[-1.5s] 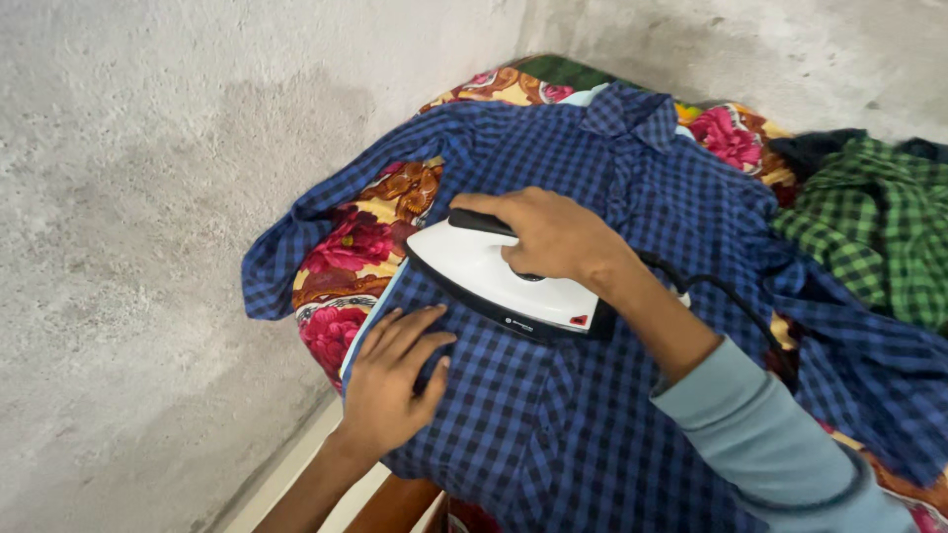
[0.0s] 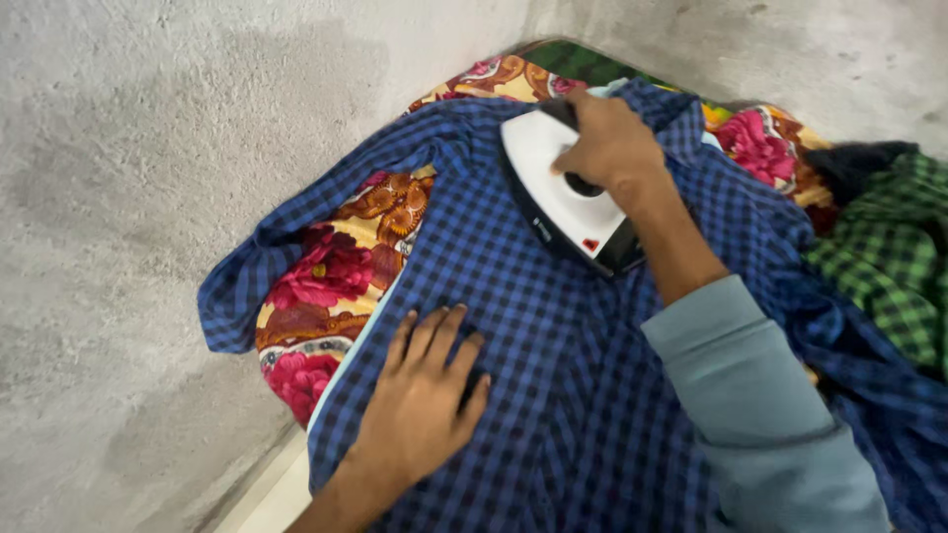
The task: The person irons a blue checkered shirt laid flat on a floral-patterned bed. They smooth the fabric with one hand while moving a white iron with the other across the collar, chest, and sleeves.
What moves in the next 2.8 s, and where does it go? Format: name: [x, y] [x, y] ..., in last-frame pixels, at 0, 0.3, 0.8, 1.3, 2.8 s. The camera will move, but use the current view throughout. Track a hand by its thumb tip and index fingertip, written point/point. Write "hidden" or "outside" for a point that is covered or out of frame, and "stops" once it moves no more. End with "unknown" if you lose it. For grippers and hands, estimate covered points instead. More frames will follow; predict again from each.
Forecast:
white and black iron: [570, 190] [583, 163] [542, 213] [507, 295] [538, 234]
left hand: [484, 380]/[475, 338] [500, 398]/[487, 327] [492, 420]/[472, 331] [460, 416]/[438, 337] [478, 340]/[448, 278]
right hand: [555, 170]/[567, 105] [567, 146]/[580, 78] [532, 200]/[521, 129] [499, 275]/[473, 210] [523, 215]/[512, 153]

